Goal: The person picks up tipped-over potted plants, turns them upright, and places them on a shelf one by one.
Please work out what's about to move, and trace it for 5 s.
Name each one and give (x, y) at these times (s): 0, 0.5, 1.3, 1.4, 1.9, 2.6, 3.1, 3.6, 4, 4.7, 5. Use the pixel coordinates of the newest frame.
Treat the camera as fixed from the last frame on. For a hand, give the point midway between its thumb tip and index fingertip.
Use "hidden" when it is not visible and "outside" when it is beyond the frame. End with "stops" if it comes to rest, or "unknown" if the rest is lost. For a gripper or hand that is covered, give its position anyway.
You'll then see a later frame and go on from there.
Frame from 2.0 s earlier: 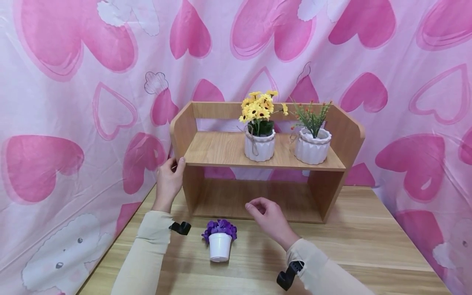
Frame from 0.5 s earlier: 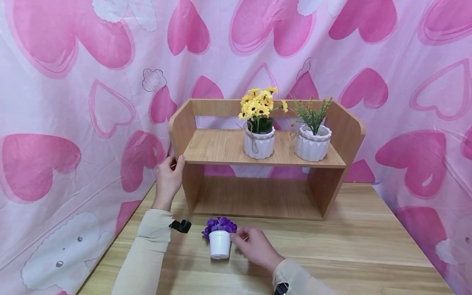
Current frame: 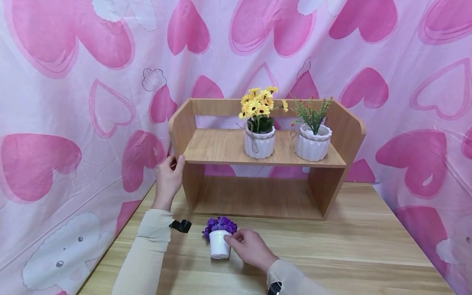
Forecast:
purple flowers in small white pot: (220, 236) (219, 236) (218, 236) (218, 236) (219, 236) (224, 229) (225, 227) (224, 230) (224, 233) (224, 238) (224, 241)
right hand: (227, 242) (224, 244) (221, 235) (221, 236) (223, 236) (225, 234) (227, 231) (226, 236) (227, 238) (226, 242) (226, 247)

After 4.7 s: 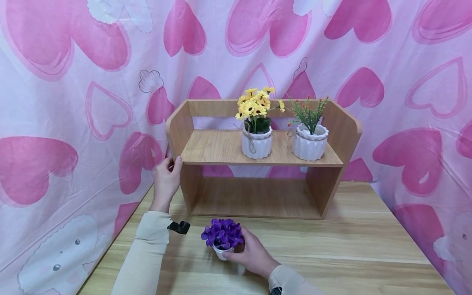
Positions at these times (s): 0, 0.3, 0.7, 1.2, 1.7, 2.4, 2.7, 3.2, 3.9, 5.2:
purple flowers in small white pot: (223, 238) (223, 241) (222, 242) (222, 243) (222, 243) (223, 229) (224, 219) (220, 206) (214, 185) (209, 143)
right hand: (225, 243) (224, 248) (224, 249) (223, 249) (223, 249) (224, 236) (225, 225) (221, 212) (216, 190) (211, 148)

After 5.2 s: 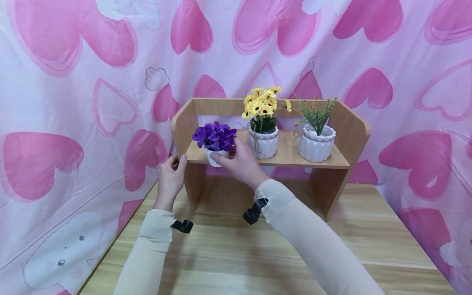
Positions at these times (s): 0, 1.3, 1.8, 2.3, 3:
right hand: (217, 147) (219, 135) (219, 135) (222, 135) (234, 146)

